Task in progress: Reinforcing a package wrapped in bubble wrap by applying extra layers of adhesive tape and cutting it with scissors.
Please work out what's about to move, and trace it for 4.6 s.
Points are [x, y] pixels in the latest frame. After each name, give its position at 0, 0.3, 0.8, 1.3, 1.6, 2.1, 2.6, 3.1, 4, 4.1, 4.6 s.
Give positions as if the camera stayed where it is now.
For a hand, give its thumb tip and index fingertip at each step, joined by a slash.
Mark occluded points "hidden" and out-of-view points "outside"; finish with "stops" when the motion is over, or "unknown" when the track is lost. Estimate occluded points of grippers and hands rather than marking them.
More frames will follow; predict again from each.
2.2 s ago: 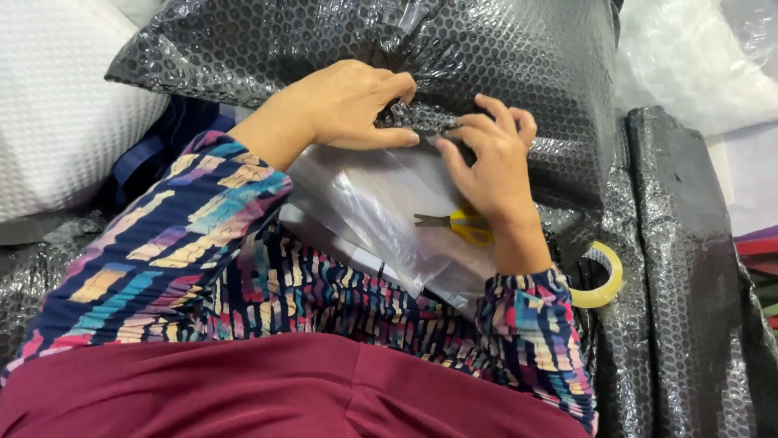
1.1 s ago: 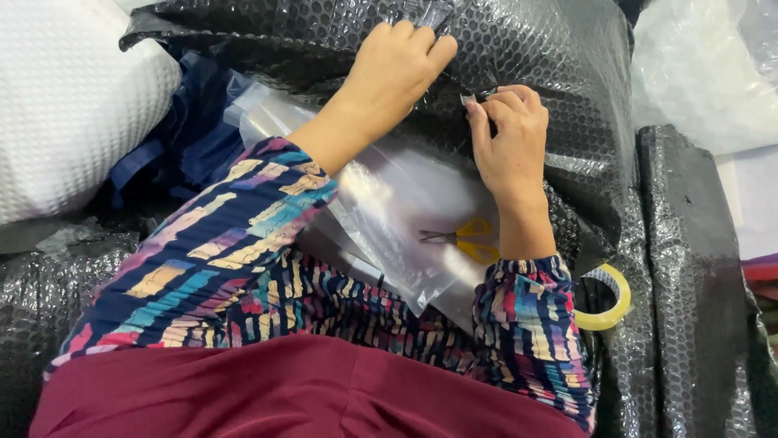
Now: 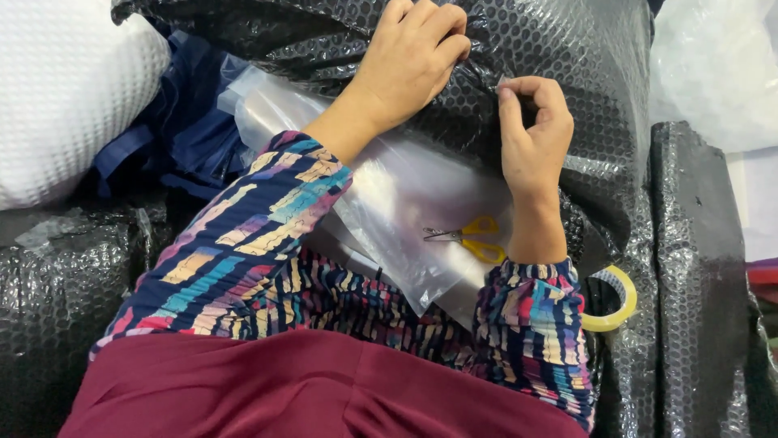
small piece of clear tape: [503, 84] [505, 85] [501, 63] [490, 61] [483, 63] [470, 83] [488, 72] [480, 71] stops
left hand: [458, 52]/[462, 45] [458, 51]/[458, 47] [464, 58]/[459, 54] [459, 55]/[460, 57] stops
right hand: [505, 95]/[506, 89] [507, 97]/[511, 90] [502, 73]/[506, 69] [496, 77]/[496, 69] [492, 76]/[489, 69] [478, 92]/[475, 82] [493, 81]/[493, 74] [493, 85]/[485, 67] [488, 106]/[484, 71] [484, 103]/[482, 71] [477, 121]/[474, 85]

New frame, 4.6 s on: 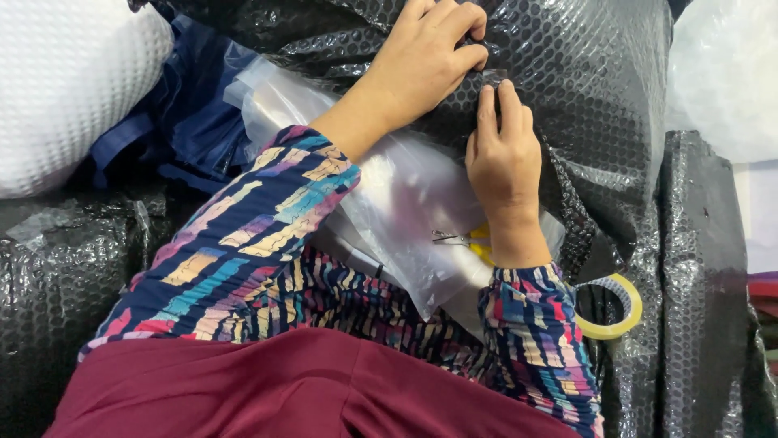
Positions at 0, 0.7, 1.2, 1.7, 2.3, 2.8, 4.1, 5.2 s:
black bubble-wrapped package: [480, 58] [482, 63] [481, 64] [480, 62] [485, 60] [494, 65] [502, 86] [521, 89]
left hand: [475, 59]/[471, 61] [471, 63]/[470, 65] [475, 76]/[474, 68] [472, 72]/[475, 65] [466, 69]/[478, 68] [460, 70]/[480, 63] [483, 168]/[508, 128] [536, 146]/[537, 132]
right hand: [487, 124]/[487, 87] [492, 125]/[497, 77] [495, 131]/[492, 93] [492, 134]/[495, 90] [507, 168]/[509, 143] [572, 237]/[598, 198] [589, 296]/[601, 255] [652, 254]/[642, 248]

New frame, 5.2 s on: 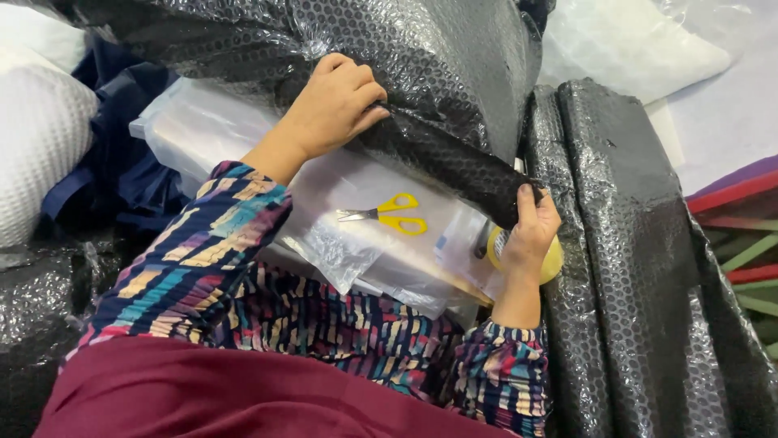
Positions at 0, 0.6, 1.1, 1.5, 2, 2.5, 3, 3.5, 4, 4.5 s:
black bubble-wrapped package: [353, 61] [350, 65] [348, 61] [380, 80] [374, 82] [377, 95] [372, 101] [374, 103] [384, 111] [390, 114]
left hand: [384, 111]/[380, 98] [493, 175]/[499, 152] [491, 153]/[503, 134] [483, 202]/[482, 163] [516, 234]/[509, 186] [526, 246]/[503, 203] [523, 243]/[498, 206] [523, 264]/[497, 207] [525, 267]/[498, 210] [525, 272]/[498, 211]
right hand: [526, 190]/[517, 186] [549, 183]/[526, 181] [520, 188]/[507, 195] [521, 203]/[512, 213] [511, 210]/[513, 214] [516, 223]/[520, 204] [511, 243]/[516, 242] [540, 243]/[516, 245] [516, 261]/[503, 261] [522, 255]/[517, 256]

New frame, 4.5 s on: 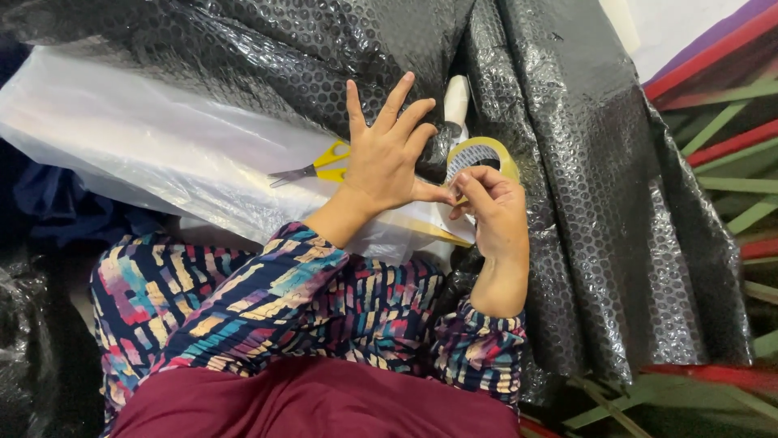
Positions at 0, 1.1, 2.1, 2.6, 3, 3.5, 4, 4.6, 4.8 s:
small piece of clear tape: [455, 184] [439, 127] [434, 123] [436, 126] [433, 123] hidden hidden hidden hidden
left hand: [467, 195]/[429, 134] [438, 155]/[430, 126] [435, 157]/[429, 125] [436, 158]/[433, 124] [439, 161]/[428, 118] [434, 165]/[435, 126] [435, 163]/[431, 123] [443, 163]/[436, 111] [442, 163]/[439, 110]
right hand: [464, 177]/[459, 179] [443, 134]/[444, 122] [434, 132]/[453, 117] [435, 133]/[452, 114] [438, 135]/[453, 113] [438, 125]/[456, 111] [437, 122]/[437, 135] [448, 129]/[440, 125] [442, 133]/[442, 125]

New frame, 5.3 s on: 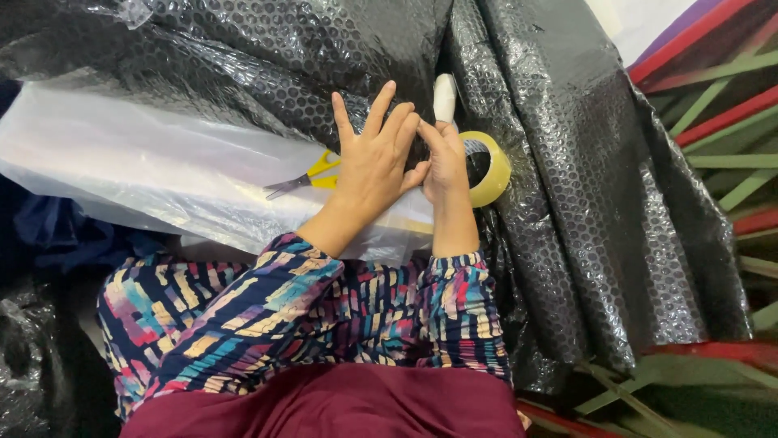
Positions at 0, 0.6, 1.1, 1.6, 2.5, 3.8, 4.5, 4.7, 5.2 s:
black bubble-wrapped package: [249, 58] [237, 55] [216, 45] [150, 47] [118, 80] stops
roll of yellowish clear tape: [479, 169] [463, 172] [474, 169] [402, 167] [135, 194] [125, 196] [132, 198] stops
left hand: [428, 159]/[413, 118] [440, 163]/[418, 121] [427, 163]/[425, 112] [344, 164]/[321, 87] [209, 240]/[124, 212] [187, 217]/[143, 173] [191, 219]/[153, 175] stops
right hand: [422, 125]/[420, 122] [474, 141]/[496, 128] [495, 157]/[505, 145] [438, 144]/[448, 126] [189, 212]/[175, 157] [149, 197]/[155, 196] [148, 197]/[160, 197] [175, 203]/[165, 176] [161, 195]/[167, 189]

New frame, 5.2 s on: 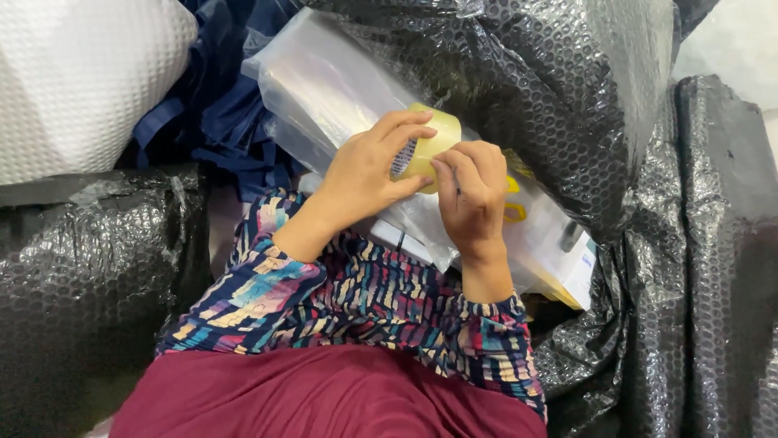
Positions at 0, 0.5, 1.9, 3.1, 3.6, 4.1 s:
roll of yellowish clear tape: [427, 147] [429, 145] [431, 150] [436, 173] [427, 145] [423, 152]
left hand: [430, 183]/[434, 135] [435, 184]/[435, 140] [437, 192]/[439, 141] [416, 192]/[433, 137] [441, 178]/[414, 160] [430, 180]/[405, 133]
right hand: [431, 157]/[436, 153] [432, 171]/[435, 166] [434, 174]/[430, 168] [468, 205]/[453, 166] [445, 165]/[453, 131] [434, 156]/[437, 156]

